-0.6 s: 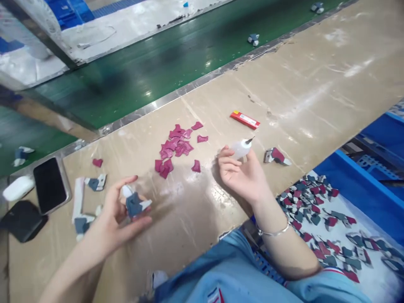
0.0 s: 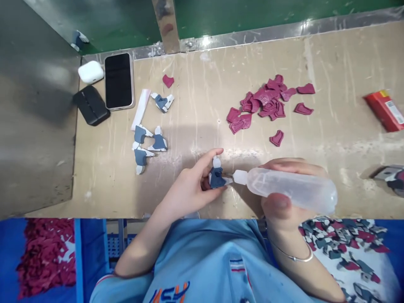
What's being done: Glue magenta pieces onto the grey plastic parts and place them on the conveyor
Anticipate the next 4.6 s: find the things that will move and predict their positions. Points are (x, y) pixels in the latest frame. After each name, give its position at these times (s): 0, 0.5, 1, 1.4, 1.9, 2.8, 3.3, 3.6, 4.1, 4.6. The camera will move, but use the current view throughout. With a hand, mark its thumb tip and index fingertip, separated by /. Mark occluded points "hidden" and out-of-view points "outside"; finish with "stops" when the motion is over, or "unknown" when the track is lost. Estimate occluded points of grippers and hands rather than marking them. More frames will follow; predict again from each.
translucent glue bottle: (287, 189) (281, 190) (300, 195) (301, 197) (302, 196) (302, 185) (366, 150) stops
grey and white plastic part: (217, 176) (216, 171) (220, 171) (220, 171) (219, 171) (224, 172) (227, 180) (223, 182) (213, 179) (210, 172)
small magenta piece: (276, 138) (276, 138) (276, 138) (276, 138) (276, 138) (276, 138) (276, 138) (259, 151) (220, 179) (217, 176)
left hand: (225, 188)/(224, 151) (223, 190)/(225, 149) (223, 190)/(224, 149) (224, 189)/(224, 149) (223, 189)/(225, 150) (221, 190)/(224, 152) (218, 191)/(219, 156) (217, 190)/(216, 155) (220, 191)/(220, 152) (216, 190)/(218, 152)
right hand: (268, 193)/(269, 166) (263, 205)/(260, 175) (281, 198)/(275, 180) (281, 200)/(275, 181) (284, 197)/(278, 181) (302, 189)/(285, 168) (327, 154)/(312, 145) (284, 145)/(259, 135) (234, 195)/(219, 184) (221, 188)/(209, 183)

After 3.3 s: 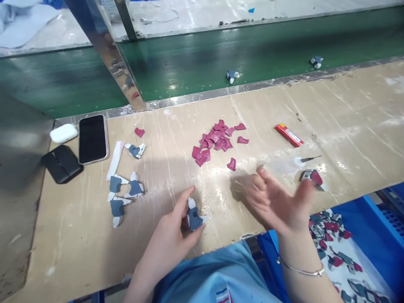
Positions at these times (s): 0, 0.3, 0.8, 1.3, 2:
small magenta piece: (232, 164) (221, 178) (194, 214) (194, 209) (187, 215)
right hand: (263, 174)/(254, 169) (240, 169)/(222, 163) (209, 225)/(191, 221) (198, 221)/(185, 221) (198, 224)/(206, 216)

